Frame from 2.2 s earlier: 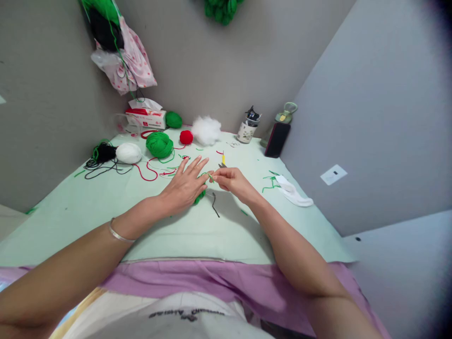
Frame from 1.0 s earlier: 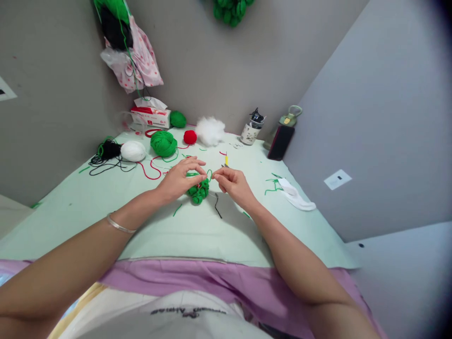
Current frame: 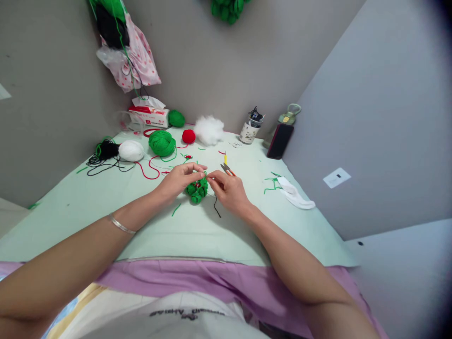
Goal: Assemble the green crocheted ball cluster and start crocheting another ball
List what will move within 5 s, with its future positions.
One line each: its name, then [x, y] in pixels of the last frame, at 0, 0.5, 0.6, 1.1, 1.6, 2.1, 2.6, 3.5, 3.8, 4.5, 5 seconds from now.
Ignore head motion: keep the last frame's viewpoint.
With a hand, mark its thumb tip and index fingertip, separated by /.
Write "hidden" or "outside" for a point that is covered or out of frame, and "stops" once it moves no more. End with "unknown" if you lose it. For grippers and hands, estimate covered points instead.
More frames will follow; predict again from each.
green crocheted ball cluster: [197, 189] [198, 188] [198, 188] [201, 189] [203, 191] [208, 189] [203, 193] [203, 189] [203, 190] [212, 179] [219, 186]
metal yarn needle: [207, 177] [211, 173] [211, 173] [218, 167] [224, 165] [226, 163] [230, 161] hidden hidden hidden hidden
left hand: [207, 174]/[204, 178] [202, 170]/[193, 173] [201, 170]/[192, 172] [204, 180]/[207, 178] [212, 179]/[210, 183] [216, 190]/[217, 189] [216, 182]/[220, 187] [203, 183]/[203, 177] [204, 188]/[207, 181] [205, 165]/[215, 170] [216, 180]/[213, 178]
right hand: [209, 180]/[206, 183] [213, 174]/[213, 178] [213, 173]/[214, 177] [221, 165]/[222, 167] [221, 165]/[224, 168] [225, 163]/[227, 167] [229, 160]/[230, 164] [227, 167]/[221, 161] [209, 188]/[208, 186] [226, 165]/[227, 173] [225, 165]/[225, 173]

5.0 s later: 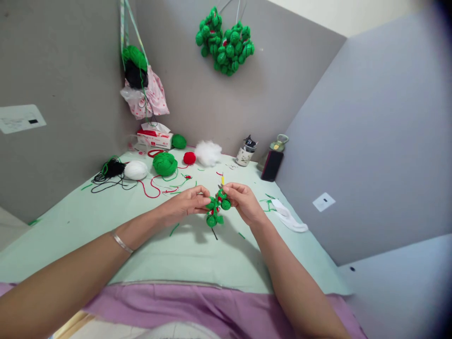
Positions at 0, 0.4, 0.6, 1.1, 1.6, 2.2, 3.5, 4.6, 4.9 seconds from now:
green crocheted ball cluster: [217, 206] [213, 197] [214, 199] [216, 200] [215, 198] [229, 191] [209, 204] [206, 203] [205, 204]
left hand: [214, 201]/[211, 199] [205, 190]/[205, 188] [207, 195]/[208, 192] [215, 208]/[213, 204] [212, 198]/[210, 198] [192, 177]/[197, 181] [210, 193]/[216, 201] [208, 191]/[214, 193] [209, 192]/[213, 195]
right hand: [223, 188]/[223, 194] [229, 183]/[232, 193] [227, 183]/[230, 193] [226, 184]/[228, 192] [228, 182]/[231, 193] [241, 176]/[243, 185] [223, 186]/[224, 194] [226, 185]/[226, 184] [225, 185]/[228, 186]

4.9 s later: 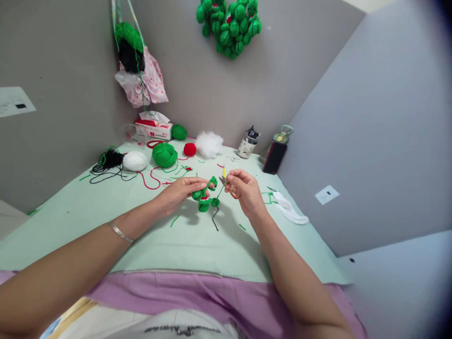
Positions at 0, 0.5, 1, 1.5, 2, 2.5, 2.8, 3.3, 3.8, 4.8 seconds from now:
metal yarn needle: [226, 179] [217, 186] stops
right hand: [227, 176]/[230, 178] [220, 181]/[223, 182] [215, 185]/[219, 185] stops

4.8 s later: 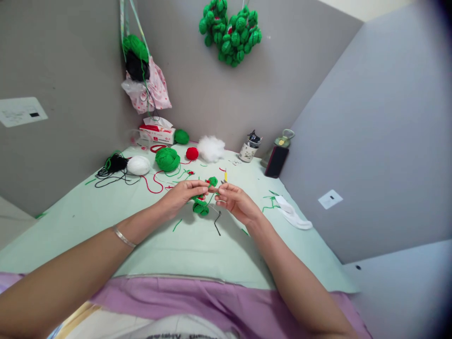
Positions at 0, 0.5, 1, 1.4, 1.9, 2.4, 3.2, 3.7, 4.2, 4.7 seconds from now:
green crocheted ball cluster: [203, 201] [208, 195] [200, 197] [204, 208] [204, 204] [210, 206] [208, 205] [208, 205] [206, 204] [204, 202]
left hand: [211, 189]/[213, 190] [212, 191]/[212, 192] [205, 176]/[209, 189] [212, 184]/[207, 201] [216, 193]/[213, 198] [217, 200]/[215, 199] [216, 195]/[215, 195] [214, 191]/[213, 196] stops
right hand: [218, 191]/[220, 192] [225, 185]/[226, 184] [223, 186]/[225, 185] [219, 196]/[221, 196] [223, 188]/[224, 187] [224, 186]/[226, 186] [219, 192]/[222, 193] [219, 192]/[218, 196] [216, 194]/[214, 196] [221, 187]/[217, 190]

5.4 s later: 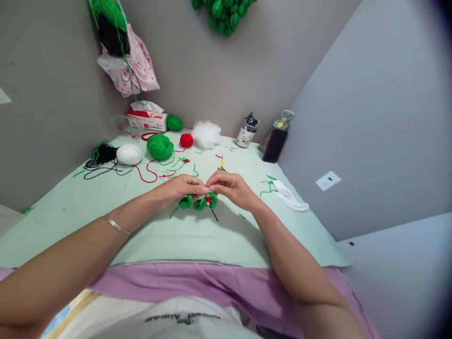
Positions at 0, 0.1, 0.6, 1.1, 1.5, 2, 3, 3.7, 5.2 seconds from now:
green crocheted ball cluster: [200, 201] [201, 201] [199, 196] [200, 213] [206, 197] [203, 182] [201, 178] [203, 183] [204, 187]
metal yarn needle: [208, 186] [209, 186] [219, 172] [222, 171] [227, 165] [221, 168] [211, 174] [213, 175] [213, 177]
left hand: [211, 190]/[203, 198] [211, 190]/[203, 196] [212, 186]/[207, 190] [215, 206]/[209, 211] [212, 195]/[216, 191] [204, 169]/[208, 170] [202, 170]/[202, 162] [206, 174]/[207, 169] [207, 174]/[210, 172]
right hand: [208, 188]/[205, 190] [209, 185]/[210, 187] [221, 170]/[220, 172] [219, 169]/[219, 172] [228, 165]/[228, 162] [223, 167]/[223, 165] [217, 177]/[212, 179] [218, 176]/[212, 179] [213, 176]/[214, 178]

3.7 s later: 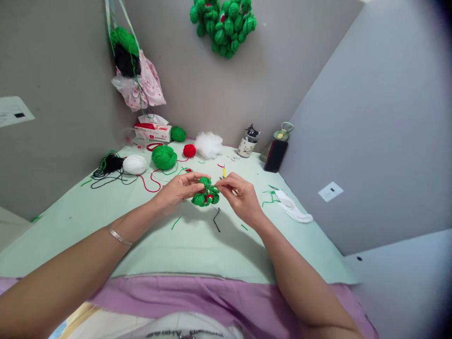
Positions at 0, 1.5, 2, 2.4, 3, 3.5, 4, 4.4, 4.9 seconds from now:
green crocheted ball cluster: [206, 193] [206, 197] [205, 195] [204, 194] [203, 194] [205, 209] [201, 207] [201, 207] [206, 218]
left hand: [208, 184]/[209, 179] [209, 185]/[212, 181] [208, 184]/[211, 180] [207, 183]/[209, 177] [207, 181]/[208, 179] [215, 193]/[214, 200] [213, 189]/[212, 202] [214, 189]/[209, 202] [220, 206]/[208, 214]
right hand: [220, 186]/[214, 189] [215, 187]/[216, 188] [221, 184]/[223, 183] [215, 187]/[217, 189] [214, 189]/[215, 192] [213, 189]/[214, 190] [213, 188]/[214, 192] [212, 186]/[215, 190] [220, 179]/[223, 182]

